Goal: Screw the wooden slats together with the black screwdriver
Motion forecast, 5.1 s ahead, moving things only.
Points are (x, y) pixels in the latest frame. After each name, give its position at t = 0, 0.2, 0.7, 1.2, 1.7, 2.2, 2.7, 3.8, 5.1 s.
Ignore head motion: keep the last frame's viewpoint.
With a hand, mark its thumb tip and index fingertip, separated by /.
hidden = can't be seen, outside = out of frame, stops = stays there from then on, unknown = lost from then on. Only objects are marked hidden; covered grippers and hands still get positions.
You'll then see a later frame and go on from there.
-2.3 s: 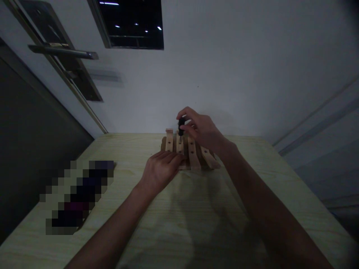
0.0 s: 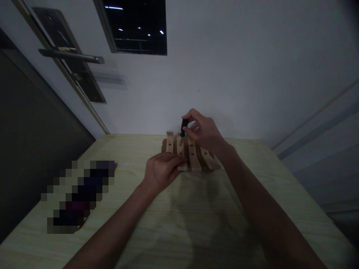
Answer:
black screwdriver: (183, 129) (185, 128) (183, 128) (183, 128) (183, 129) (182, 129) (182, 130) (185, 130) (199, 130)
right hand: (186, 129)/(182, 120) (185, 129)/(182, 120) (188, 128)/(180, 119) (187, 129)/(181, 120) (184, 128)/(179, 122) (184, 128)/(177, 121) (186, 130)/(176, 119) (183, 130)/(180, 125) (196, 130)/(197, 121)

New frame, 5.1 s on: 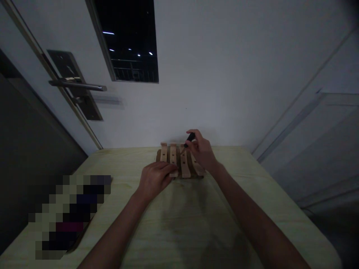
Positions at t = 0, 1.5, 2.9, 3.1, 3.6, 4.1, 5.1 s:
right hand: (186, 142)/(186, 134) (187, 144)/(183, 139) (189, 137)/(185, 135) (186, 137)/(186, 139) (181, 136)/(183, 136) (179, 134)/(185, 135) (178, 141)/(187, 140)

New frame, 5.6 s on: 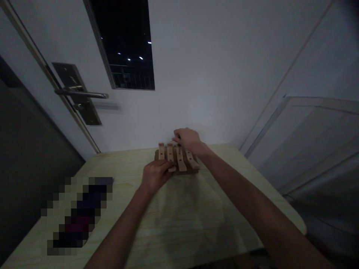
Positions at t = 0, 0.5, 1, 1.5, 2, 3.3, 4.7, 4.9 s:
right hand: (173, 139)/(177, 139) (179, 139)/(179, 137) (178, 138)/(183, 138) (178, 140)/(180, 134) (181, 140)/(185, 141) (178, 140)/(176, 135) (178, 141)/(174, 133) (179, 140)/(176, 136)

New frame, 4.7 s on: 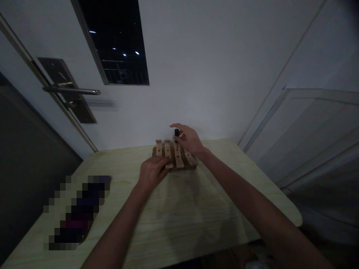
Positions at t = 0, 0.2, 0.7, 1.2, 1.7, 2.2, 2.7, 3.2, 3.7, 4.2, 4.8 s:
left hand: (168, 165)/(171, 162) (168, 166)/(171, 162) (174, 167)/(175, 163) (176, 166)/(177, 163) (171, 166)/(172, 162) stops

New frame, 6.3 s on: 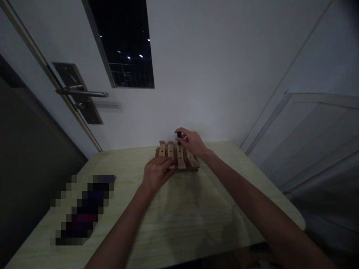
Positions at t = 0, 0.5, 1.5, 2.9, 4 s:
black screwdriver: (179, 138) (180, 138) (182, 138) (170, 143) (170, 144)
left hand: (175, 167)/(174, 163) (176, 167)/(175, 163) (167, 165)/(169, 163) stops
right hand: (177, 139)/(175, 134) (181, 141)/(176, 133) (179, 140)/(177, 135) (169, 144)/(163, 137) (171, 144)/(164, 136)

